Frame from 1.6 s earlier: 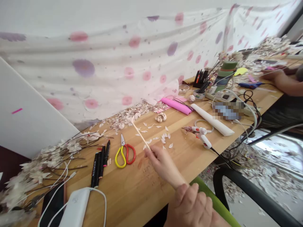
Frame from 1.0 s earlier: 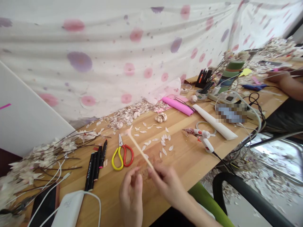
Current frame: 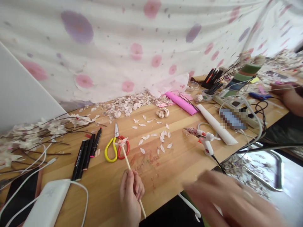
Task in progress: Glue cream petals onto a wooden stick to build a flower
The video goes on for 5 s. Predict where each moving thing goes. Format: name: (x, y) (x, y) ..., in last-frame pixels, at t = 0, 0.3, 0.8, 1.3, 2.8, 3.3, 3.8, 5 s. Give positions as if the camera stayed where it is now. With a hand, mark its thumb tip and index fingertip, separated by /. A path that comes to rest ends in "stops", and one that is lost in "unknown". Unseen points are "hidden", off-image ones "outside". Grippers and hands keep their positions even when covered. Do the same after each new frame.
wooden stick with flower head: (127, 162) (132, 163) (133, 162) (134, 164) hidden hidden hidden (133, 164)
right hand: (184, 173)/(178, 173) (169, 147)/(159, 149) (160, 150)/(159, 153) (166, 143)/(166, 144) unknown

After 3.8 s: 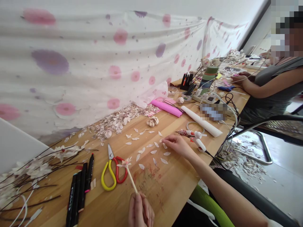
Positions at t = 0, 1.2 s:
right hand: (161, 140)/(162, 142) (165, 170)/(165, 169)

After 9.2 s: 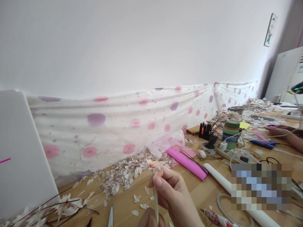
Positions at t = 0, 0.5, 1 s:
wooden stick with flower head: (156, 197) (158, 206) (150, 204)
right hand: (152, 175)/(150, 189) (151, 213)/(166, 224) (146, 211)/(156, 226)

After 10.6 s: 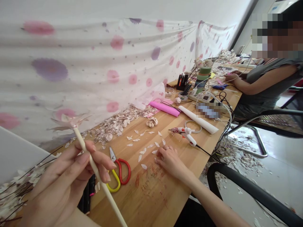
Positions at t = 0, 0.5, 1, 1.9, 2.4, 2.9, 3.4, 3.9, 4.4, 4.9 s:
wooden stick with flower head: hidden hidden hidden (95, 153) (99, 141) (113, 135) (120, 130) (130, 128) stops
cream petal: hidden hidden hidden (122, 124) (117, 124) (131, 136) (138, 116) (133, 110) (132, 109) (130, 111)
right hand: (157, 160)/(158, 158) (159, 159)/(159, 161) (157, 155)/(154, 155) (122, 121)/(124, 127) (116, 121)/(116, 124) (132, 142)/(122, 129) (140, 114)/(143, 116) (136, 110)/(137, 111) (135, 108)/(135, 110) (135, 111)/(134, 112)

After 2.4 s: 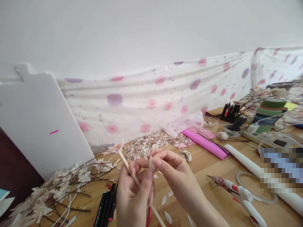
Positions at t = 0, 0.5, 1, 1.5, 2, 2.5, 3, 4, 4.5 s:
wooden stick with flower head: (134, 176) (147, 176) (153, 170) (163, 171) stops
cream petal: (152, 164) (165, 188) (174, 164) (169, 152) (168, 151) (166, 152) (167, 152) (170, 150) (175, 151)
left hand: (151, 166)/(138, 176) (163, 189)/(161, 184) (156, 168)/(165, 185) (168, 171)/(176, 191) (171, 172)/(181, 194) (170, 171)/(178, 192) (170, 174)/(182, 196) (169, 172)/(174, 186) (170, 176)/(175, 185)
right hand: (153, 163)/(152, 164) (166, 197)/(159, 179) (176, 162)/(181, 167) (172, 152)/(173, 155) (170, 150)/(172, 154) (170, 153)/(170, 156) (172, 151)/(171, 154) (173, 151)/(173, 150) (180, 152)/(182, 157)

